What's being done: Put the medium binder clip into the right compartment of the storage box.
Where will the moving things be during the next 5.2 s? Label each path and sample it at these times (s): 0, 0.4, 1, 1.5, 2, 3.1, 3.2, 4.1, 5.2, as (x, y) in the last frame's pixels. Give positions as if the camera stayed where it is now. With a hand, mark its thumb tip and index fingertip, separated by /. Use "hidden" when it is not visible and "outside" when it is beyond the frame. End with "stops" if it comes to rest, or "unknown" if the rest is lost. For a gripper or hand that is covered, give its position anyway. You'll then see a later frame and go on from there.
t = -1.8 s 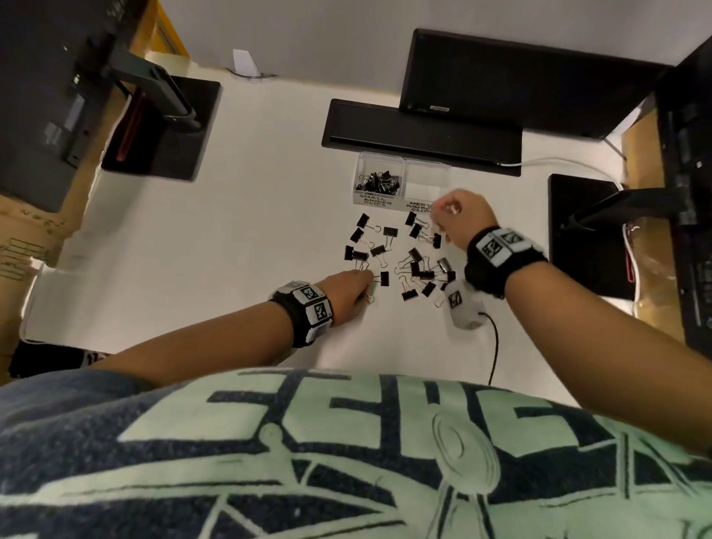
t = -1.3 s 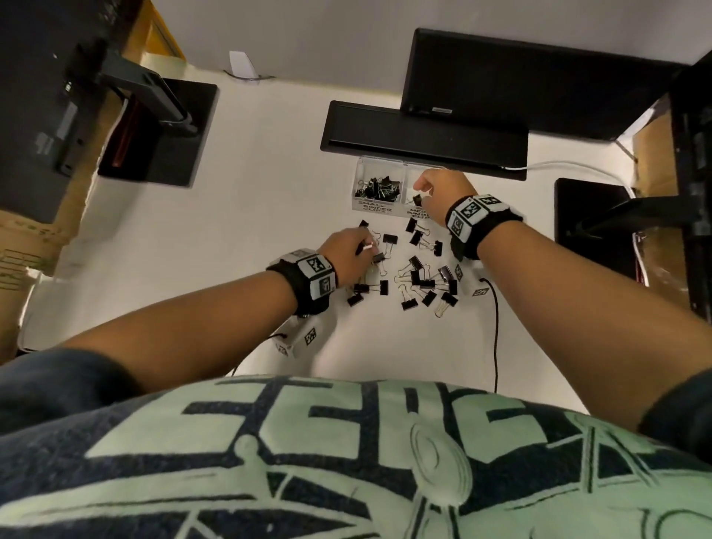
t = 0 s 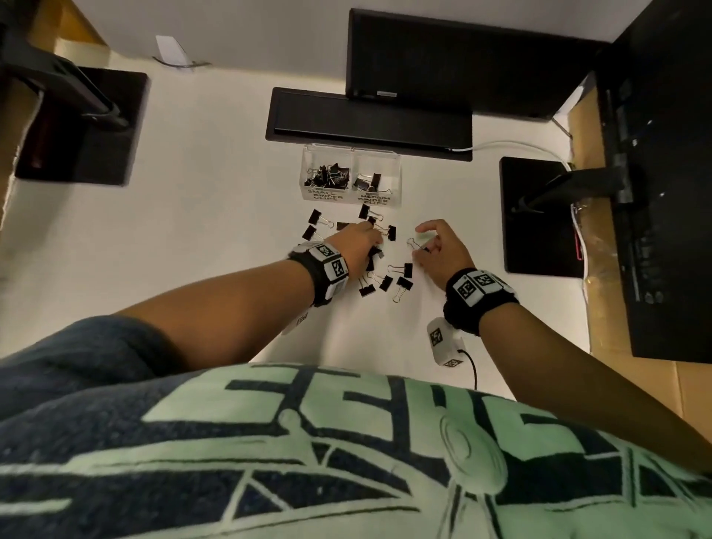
black binder clip: hidden hidden (366, 250) (357, 237) (375, 172) hidden hidden hidden hidden
black binder clip: (407, 270) (409, 266) (419, 216) (375, 173) hidden hidden hidden hidden hidden
black binder clip: (405, 283) (405, 283) (405, 283) (405, 283) (405, 283) (405, 283) (405, 283) (394, 305) (372, 160)
black binder clip: (367, 290) (367, 290) (367, 290) (367, 290) (367, 290) (367, 290) (367, 290) (372, 294) (363, 210)
left hand: (363, 255)/(378, 242) (361, 254)/(365, 243) (348, 249)/(357, 251) (345, 227)/(349, 229) (366, 155)/(373, 157) (357, 264)/(359, 256) (355, 260)/(357, 256) (369, 286)/(372, 279) (374, 212)/(369, 205)
right hand: (419, 250)/(416, 235) (401, 269)/(409, 260) (405, 214)/(404, 212) (374, 171)/(366, 174) (397, 250)/(382, 255) (389, 284)/(384, 277) (394, 286)/(393, 277) (395, 300)/(392, 289) (396, 165)/(383, 171)

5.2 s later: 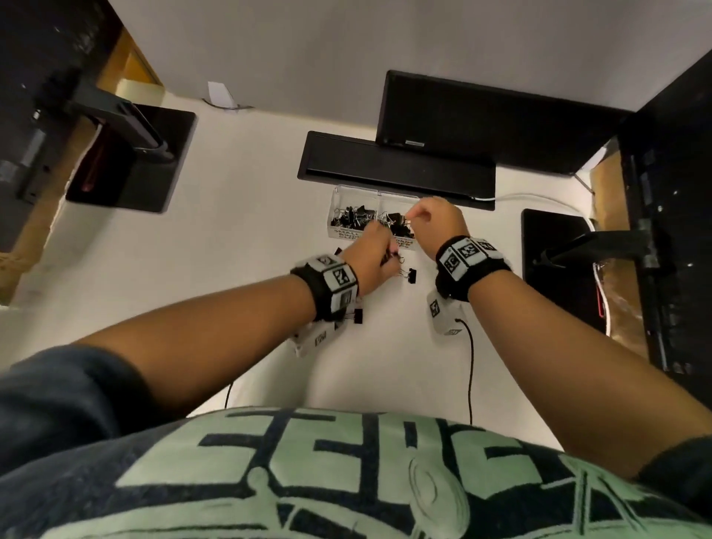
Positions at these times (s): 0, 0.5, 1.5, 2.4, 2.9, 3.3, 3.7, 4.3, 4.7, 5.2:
black binder clip: (353, 289) (353, 289) (353, 289) (353, 289) (352, 295) (356, 295) (393, 222) hidden hidden hidden
black binder clip: (358, 316) (358, 316) (358, 316) (358, 316) (358, 316) (358, 316) (358, 316) (355, 326) (377, 315) (416, 241)
black binder clip: (387, 256) (406, 229) hidden hidden hidden hidden hidden hidden hidden hidden
left hand: (398, 257)/(393, 250) (397, 226)/(401, 218) (349, 286)/(365, 270) (331, 271)/(340, 263) (325, 265)/(326, 259) (335, 277)/(329, 262) (333, 274)/(332, 267) (338, 267)/(334, 272) (373, 231)/(380, 229) (373, 224)/(389, 218)
right hand: (421, 214)/(408, 218) (408, 287)/(405, 280) (390, 249)/(386, 242) (402, 277)/(382, 266) (353, 296)/(353, 283) (361, 294)/(356, 290) (389, 221)/(389, 214) (349, 313)/(353, 308) (369, 319)/(370, 308) (420, 228)/(412, 236)

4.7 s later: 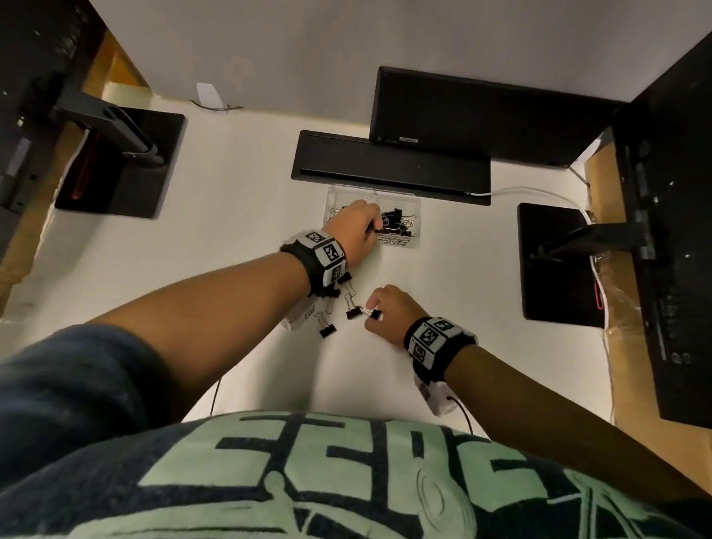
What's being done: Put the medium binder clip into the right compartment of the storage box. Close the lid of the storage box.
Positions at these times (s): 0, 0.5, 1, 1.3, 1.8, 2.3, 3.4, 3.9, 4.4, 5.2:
black binder clip: (337, 257) (339, 259) (341, 260) (337, 265) (320, 264) hidden hidden hidden hidden hidden
black binder clip: (329, 296) (329, 296) (329, 296) (329, 296) (329, 296) (329, 296) (329, 296) (325, 304) (366, 317) (416, 224)
black binder clip: (376, 315) (414, 239) hidden hidden hidden hidden hidden hidden hidden hidden
black binder clip: (354, 312) (354, 312) (354, 312) (371, 299) (371, 290) hidden hidden hidden hidden hidden
left hand: (370, 231)/(377, 228) (370, 223)/(385, 217) (334, 288)/(341, 254) (327, 273)/(334, 259) (317, 267)/(319, 260) (313, 287)/(311, 278) (314, 278)/(314, 276) (324, 251)/(324, 251) (389, 207)/(394, 205) (325, 341)/(332, 324)
right hand: (368, 319)/(369, 307) (417, 226)/(410, 234) (382, 235)/(377, 242) (375, 300)/(365, 287) (375, 288)/(372, 287) (341, 282)/(343, 267) (348, 251)/(347, 243) (319, 307)/(332, 295) (364, 320)/(348, 305) (410, 223)/(403, 219)

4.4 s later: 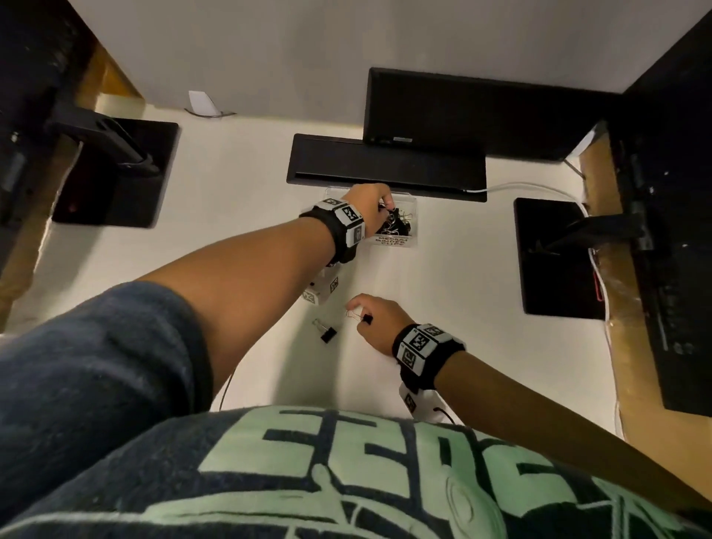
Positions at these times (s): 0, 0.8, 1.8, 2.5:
black binder clip: (366, 319) (413, 224) hidden hidden
black binder clip: (328, 335) (331, 330) (383, 211) hidden
clear storage box lid: hidden hidden (376, 193) (373, 174)
left hand: (386, 208)/(390, 206) (327, 344)/(333, 326) (389, 207)/(387, 197) (318, 158)/(334, 170)
right hand: (364, 321)/(348, 307) (407, 222)/(399, 219) (427, 205)/(419, 205) (429, 184)/(412, 191)

